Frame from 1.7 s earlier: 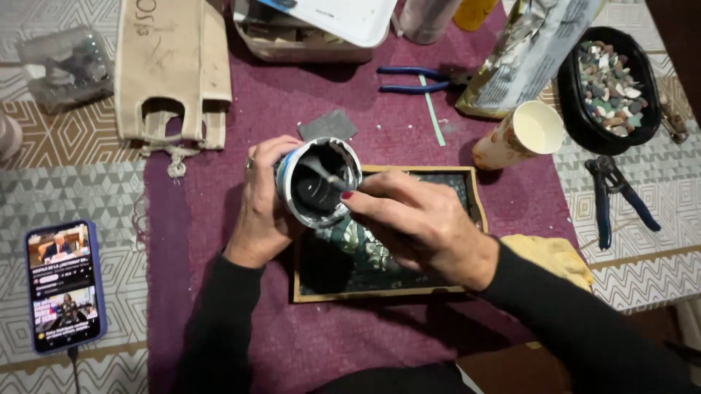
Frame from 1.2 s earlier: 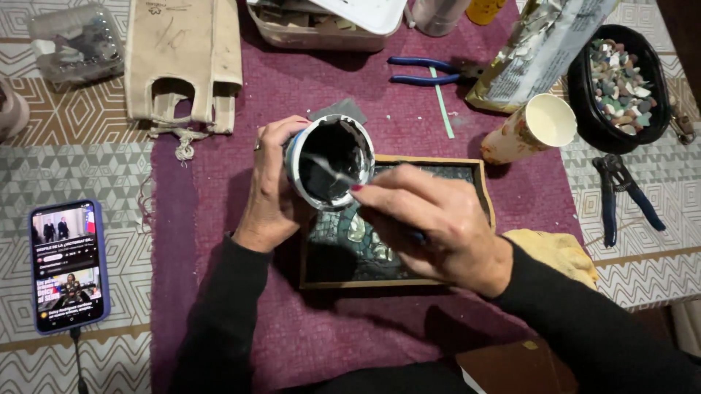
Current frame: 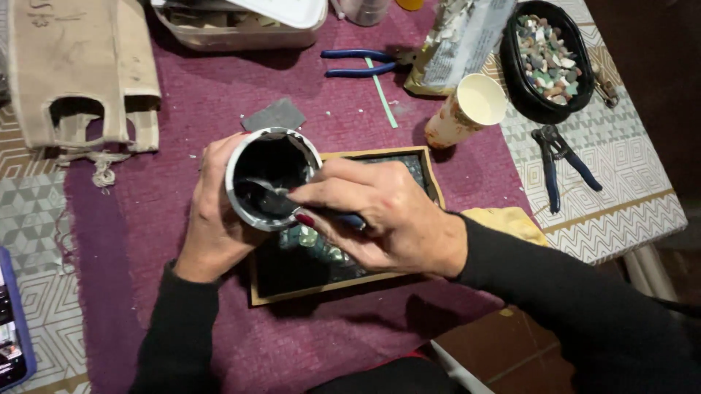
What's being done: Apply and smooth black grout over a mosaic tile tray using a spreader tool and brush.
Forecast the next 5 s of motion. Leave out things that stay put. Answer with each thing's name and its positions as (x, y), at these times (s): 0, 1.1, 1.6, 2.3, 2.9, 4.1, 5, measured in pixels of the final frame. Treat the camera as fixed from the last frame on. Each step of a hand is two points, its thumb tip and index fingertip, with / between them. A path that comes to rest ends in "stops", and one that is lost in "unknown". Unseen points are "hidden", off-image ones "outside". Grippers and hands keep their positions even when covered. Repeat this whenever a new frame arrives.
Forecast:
white plastic grout cup: (273, 180) (275, 175) (281, 180) (268, 167) (280, 191) (287, 190) (282, 181)
dark-handled metal spoon: (289, 196) (290, 214) (298, 192) (330, 192) (317, 219) (299, 192) (309, 172)
left hand: (281, 205)/(249, 139) (281, 200)/(246, 139) (287, 206)/(253, 141) (293, 206)/(236, 134) (280, 211)/(254, 148) (279, 211)/(268, 150) (283, 206)/(262, 141)
right hand: (313, 218)/(296, 199) (311, 230)/(293, 216) (327, 222)/(302, 200) (370, 207)/(355, 189) (340, 240)/(324, 218) (326, 214)/(296, 204) (349, 196)/(318, 178)

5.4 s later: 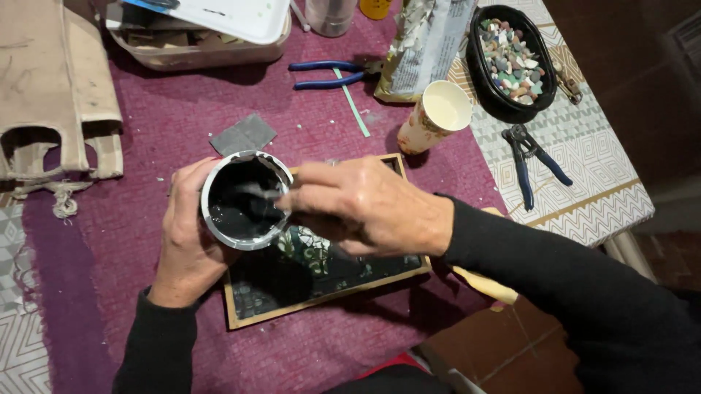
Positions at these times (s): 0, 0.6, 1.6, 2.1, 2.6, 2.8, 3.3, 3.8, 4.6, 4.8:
white plastic grout cup: (248, 200) (251, 203) (263, 210) (260, 208) (259, 210) (262, 209) (266, 210) (262, 210) (251, 202) (255, 205)
dark-handled metal spoon: (272, 196) (276, 189) (278, 218) (268, 231) (260, 215) (280, 216) (272, 240) (262, 216) (248, 205) (263, 203)
left hand: (255, 224)/(223, 162) (256, 224)/(228, 165) (262, 229)/(241, 169) (256, 225)/(237, 166) (260, 226)/(238, 167) (261, 226)/(239, 167) (264, 229)/(244, 171) (258, 229)/(244, 170) (256, 222)/(224, 163) (260, 221)/(229, 165)
right hand: (328, 224)/(285, 204) (321, 216)/(282, 191) (303, 235)/(285, 226) (285, 245)/(269, 237) (282, 232)/(263, 224) (305, 233)/(286, 223) (294, 260)/(271, 248) (286, 242)/(267, 223) (286, 225)/(250, 221) (296, 221)/(267, 215)

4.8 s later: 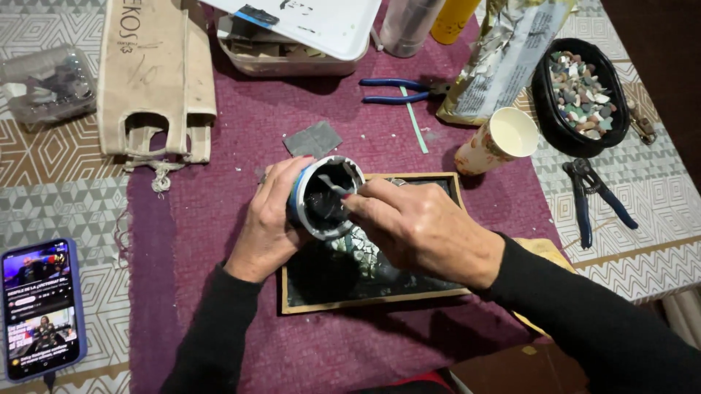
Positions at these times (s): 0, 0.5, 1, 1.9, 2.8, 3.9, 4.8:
white plastic grout cup: (326, 198) (324, 190) (333, 190) (255, 158) (257, 159) (281, 161) (329, 205)
dark-handled metal spoon: (344, 195) (341, 186) (370, 202) (432, 234) (420, 253) (469, 227) (364, 228)
left hand: (327, 214)/(312, 159) (323, 213)/(309, 157) (332, 203)/(310, 157) (292, 188)/(225, 135) (289, 196)/(228, 149) (304, 191)/(260, 141) (324, 222)/(315, 163)
right hand: (370, 214)/(346, 206) (378, 210)/(356, 187) (390, 200)/(376, 194) (461, 241)/(449, 230) (443, 289)/(439, 265) (511, 240)/(503, 225) (388, 268)/(374, 238)

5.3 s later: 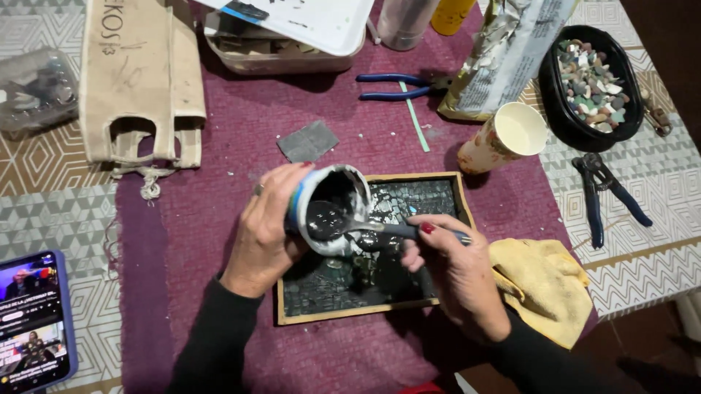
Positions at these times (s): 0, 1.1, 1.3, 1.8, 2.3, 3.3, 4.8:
white plastic grout cup: (329, 210) (292, 172) (297, 169) (236, 145) (249, 151) (240, 156) (237, 154)
dark-handled metal spoon: (386, 229) (462, 213) (417, 168) (264, 153) stops
blue-edged spreader card: (244, 12) (244, 12) (244, 12) (244, 12) outside (349, 49) (344, 245)
left hand: (337, 226)/(309, 168) (295, 207)/(255, 145) (297, 199)/(268, 143) (262, 180)/(213, 135) (270, 182)/(196, 121) (267, 187)/(199, 131) (275, 181)/(192, 134)
right hand: (427, 232)/(410, 219) (509, 219)/(498, 211) (469, 166)/(458, 161) (309, 57)/(300, 38) (264, 7)/(268, 5) (369, 54)/(363, 26) (357, 272)/(343, 249)

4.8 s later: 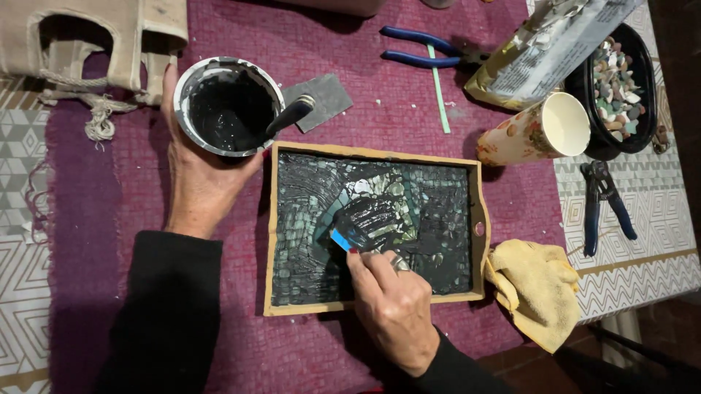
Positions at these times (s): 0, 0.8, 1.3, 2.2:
blue-edged spreader card: (348, 238) (371, 192) (335, 241) (339, 260)
right hand: (362, 272)/(352, 245) (383, 216)/(378, 203) (356, 265)/(349, 249) (368, 282)/(354, 265)

